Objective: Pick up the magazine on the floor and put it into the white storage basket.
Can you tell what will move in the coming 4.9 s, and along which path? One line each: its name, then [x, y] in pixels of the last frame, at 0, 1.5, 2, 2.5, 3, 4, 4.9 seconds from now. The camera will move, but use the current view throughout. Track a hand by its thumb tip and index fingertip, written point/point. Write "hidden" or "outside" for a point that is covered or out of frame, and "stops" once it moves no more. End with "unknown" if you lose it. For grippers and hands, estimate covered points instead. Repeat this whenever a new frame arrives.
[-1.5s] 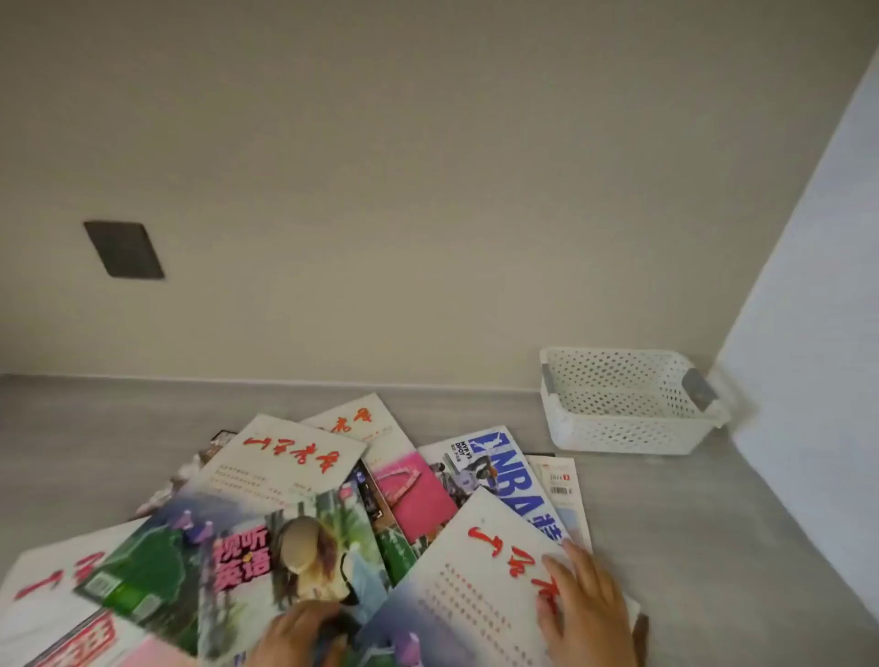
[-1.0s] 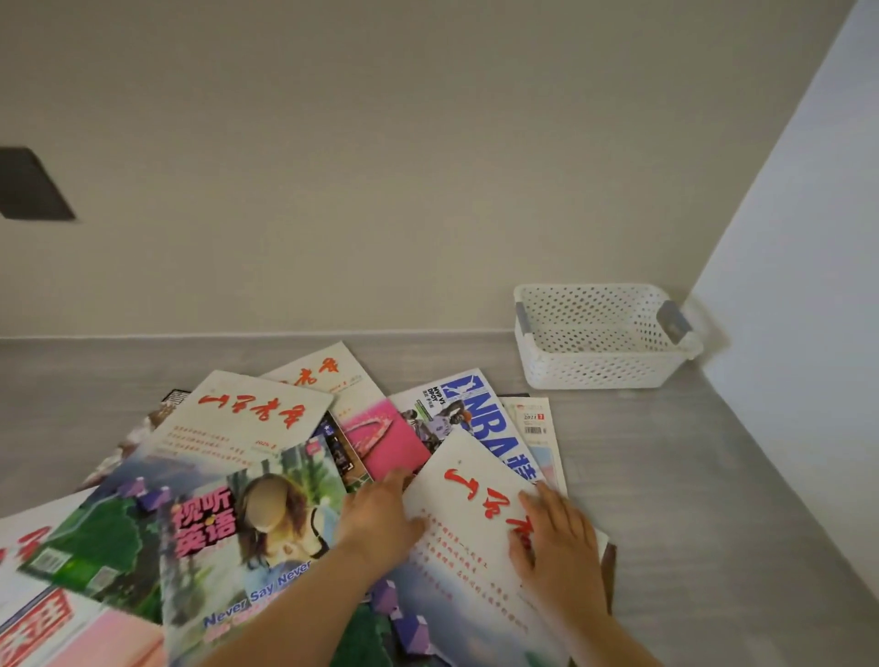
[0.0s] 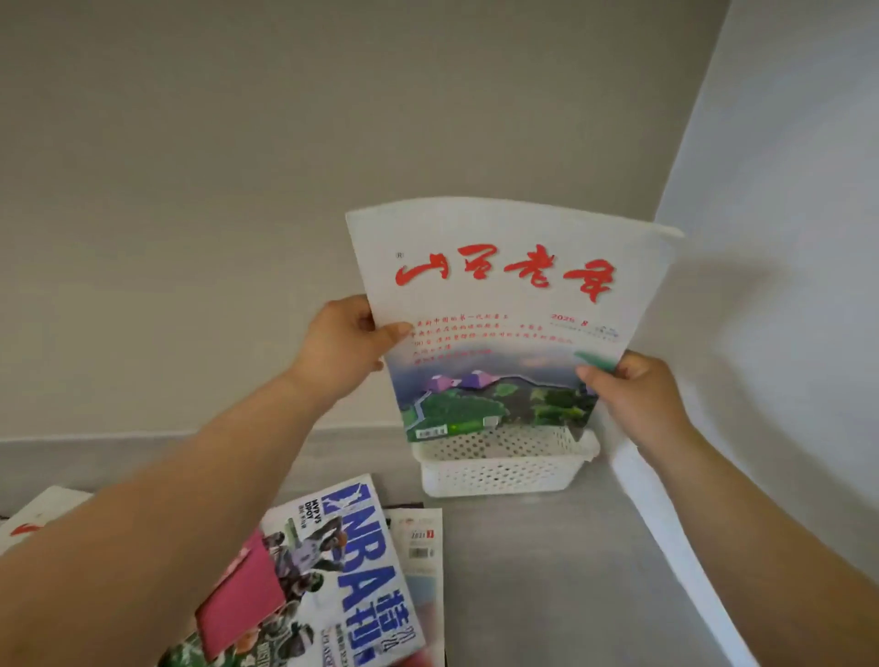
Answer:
white magazine with red title and green landscape: [505, 323] [499, 339] [508, 278] stops
magazine with pink title and woman in blue: outside outside outside outside outside [480, 339] [485, 355]
left hand: [403, 320]/[400, 309] [427, 356]/[400, 336] [219, 596]/[233, 569] outside outside [387, 351]/[391, 359] [416, 355]/[411, 350]
right hand: [574, 369]/[566, 357] [551, 363]/[556, 345] [477, 556]/[473, 536] outside outside [532, 369]/[536, 389] [525, 381]/[528, 392]

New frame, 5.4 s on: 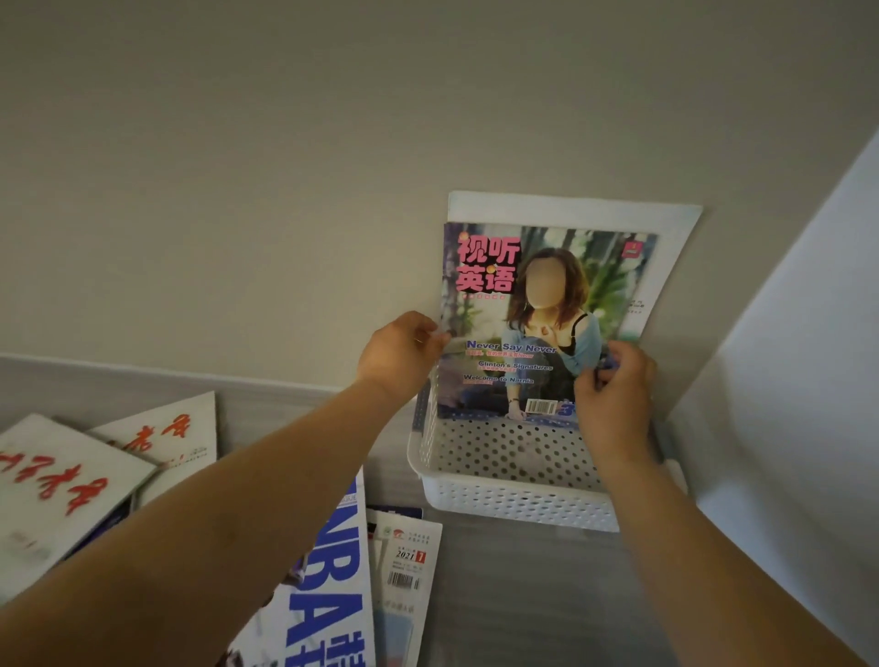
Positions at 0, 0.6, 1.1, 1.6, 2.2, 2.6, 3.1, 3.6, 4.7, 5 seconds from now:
magazine with pink title and woman in blue: [536, 326] [567, 329] [567, 329] [567, 329] [567, 329] [567, 329] [567, 329] hidden hidden hidden
white magazine with red title and green landscape: [48, 502] [48, 502] [80, 537] [95, 535] [185, 407] [438, 351] [593, 267] [547, 334] [553, 323] [563, 315]
left hand: [442, 327]/[433, 324] outside/[10, 620] outside outside outside [201, 437]/[188, 412] [444, 310]/[451, 298] [444, 340]/[448, 336] [431, 350]/[410, 338] [245, 496]/[262, 497]
right hand: [581, 366]/[600, 344] [273, 620]/[290, 569] outside/[115, 656] outside/[127, 651] [6, 644]/[37, 593] [457, 525]/[447, 527] [669, 362]/[668, 359] [605, 397]/[607, 379] [603, 402]/[607, 365] [498, 499]/[491, 461]

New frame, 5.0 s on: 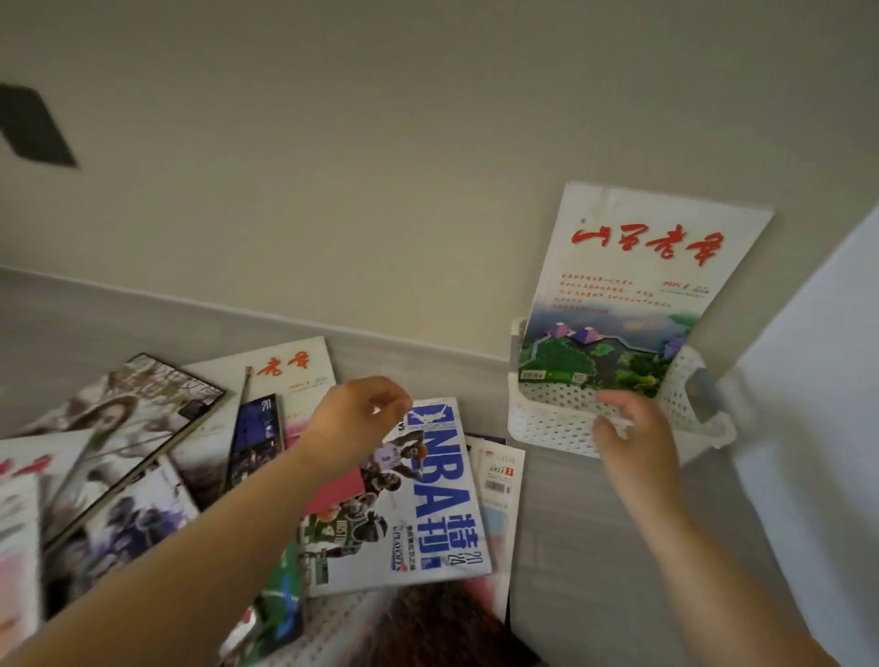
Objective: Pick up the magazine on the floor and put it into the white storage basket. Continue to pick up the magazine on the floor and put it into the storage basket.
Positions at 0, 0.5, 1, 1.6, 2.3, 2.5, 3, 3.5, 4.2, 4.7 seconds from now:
Special Focus magazine with pink-orange cover: [16, 564] [16, 564] outside outside [464, 438] [574, 354] [633, 306] [611, 320] [608, 313] [608, 313]
left hand: [405, 397]/[412, 401] outside outside outside [358, 358]/[357, 334] [476, 301]/[474, 287] [572, 257]/[571, 252] [552, 275]/[548, 260] [527, 315]/[513, 291] [199, 540]/[203, 533]
right hand: [594, 416]/[587, 390] [199, 567]/[205, 535] outside/[71, 555] [26, 622]/[43, 588] [547, 404]/[529, 398] [682, 330]/[661, 322] [715, 303]/[703, 303] [677, 322]/[672, 314] [661, 340]/[680, 317] [435, 457]/[427, 444]

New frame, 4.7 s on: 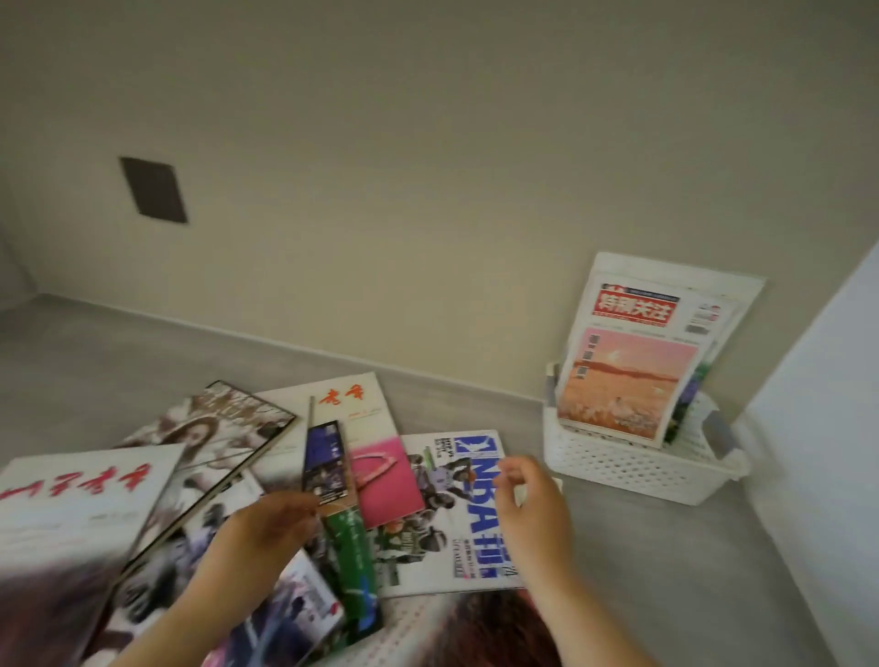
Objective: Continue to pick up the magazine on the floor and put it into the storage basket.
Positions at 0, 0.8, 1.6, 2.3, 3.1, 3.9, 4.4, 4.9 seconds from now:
white magazine with red title and autumn forest: [62, 550] [64, 601] [110, 524] [570, 376] [694, 338] [637, 355] [645, 354] [648, 355]
left hand: [306, 531]/[320, 520] [8, 568]/outside outside [455, 334]/[471, 322] [624, 314]/[629, 315] [577, 332]/[566, 331] [567, 357]/[555, 335] [307, 493]/[316, 488]
right hand: [498, 470]/[490, 460] [254, 578]/[273, 527] [219, 539]/[270, 494] [610, 476]/[613, 471] [724, 392]/[721, 385] [687, 404]/[690, 371] [697, 400]/[718, 374] [531, 474]/[534, 444]

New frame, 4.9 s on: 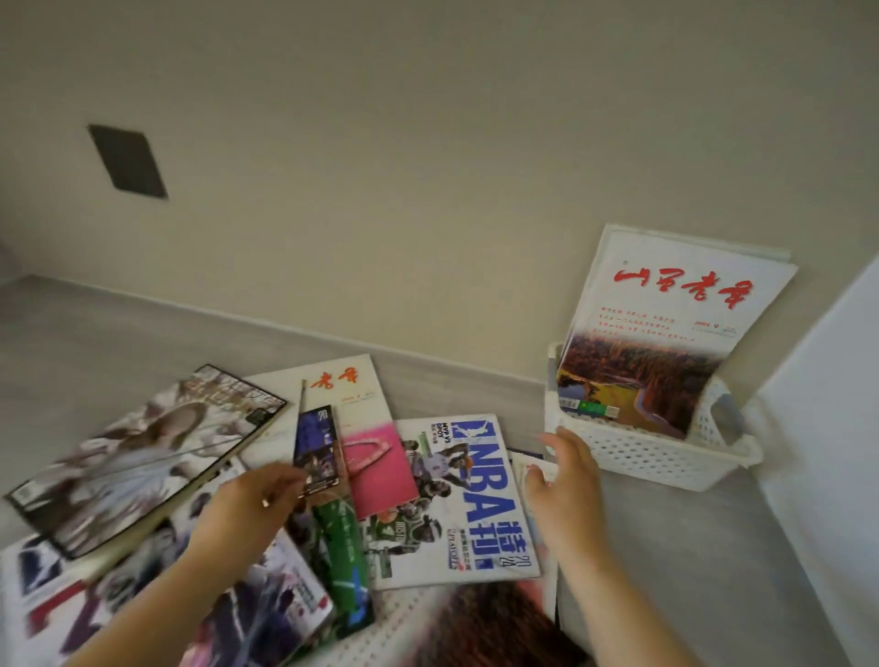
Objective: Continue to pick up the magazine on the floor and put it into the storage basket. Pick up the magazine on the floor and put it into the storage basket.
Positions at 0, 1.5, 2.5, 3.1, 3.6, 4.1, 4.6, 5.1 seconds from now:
black-bordered magazine with girl and reaching hands: [148, 461] [221, 402] [652, 314] [639, 349] [631, 347] [644, 349] stops
NBA magazine with large number 3: [172, 591] [172, 591] [172, 591] [172, 591] [172, 591] [172, 591] [161, 602] [149, 598]
left hand: [294, 485]/[304, 479] [89, 400]/[80, 392] [570, 309]/[584, 303] [581, 336]/[581, 331] [573, 341]/[563, 338] [441, 427]/[448, 426] [77, 607]/[15, 586] [58, 600]/[75, 566]
right hand: [530, 463]/[534, 432] [246, 523]/[271, 492] [714, 370]/[699, 344] [688, 392]/[687, 368] [681, 376]/[685, 347] [618, 423]/[621, 394] [252, 579]/[285, 508] [222, 595]/[273, 510]

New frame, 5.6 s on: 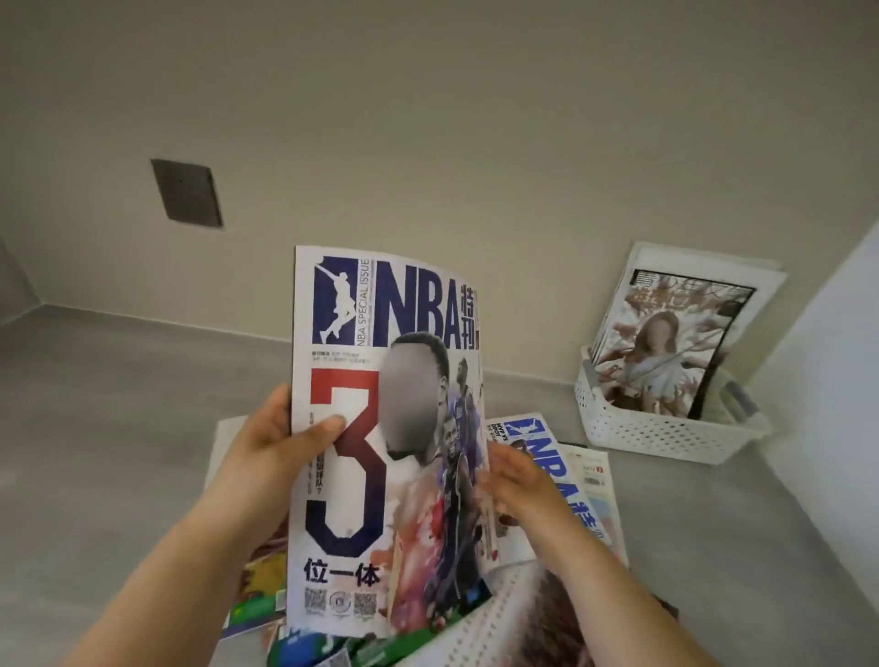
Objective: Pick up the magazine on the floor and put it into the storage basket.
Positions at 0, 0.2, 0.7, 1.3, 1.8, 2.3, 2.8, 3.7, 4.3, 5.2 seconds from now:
NBA magazine with large number 3: [391, 440] [524, 371] [717, 282] [683, 327] [678, 338] stops
white magazine with red title and autumn forest: [247, 550] [247, 550] [247, 550] [247, 550] [247, 550] [247, 550] [247, 550] [289, 495] [337, 407] [802, 286]
left hand: [341, 420]/[343, 394] [454, 353]/[465, 327] [639, 283]/[635, 267] [622, 323]/[619, 312] [616, 328]/[604, 309] [613, 334]/[595, 314] [514, 427]/[520, 425] [245, 506]/[206, 490] [281, 424]/[286, 409] [640, 299]/[634, 278]
right hand: [468, 473]/[470, 442] [582, 438]/[580, 434] [768, 334]/[764, 329] [727, 370]/[721, 374] [708, 367]/[715, 339] [707, 365]/[727, 339] [673, 421]/[672, 395] [375, 551]/[390, 497] [419, 491]/[431, 448] [772, 351]/[768, 343]

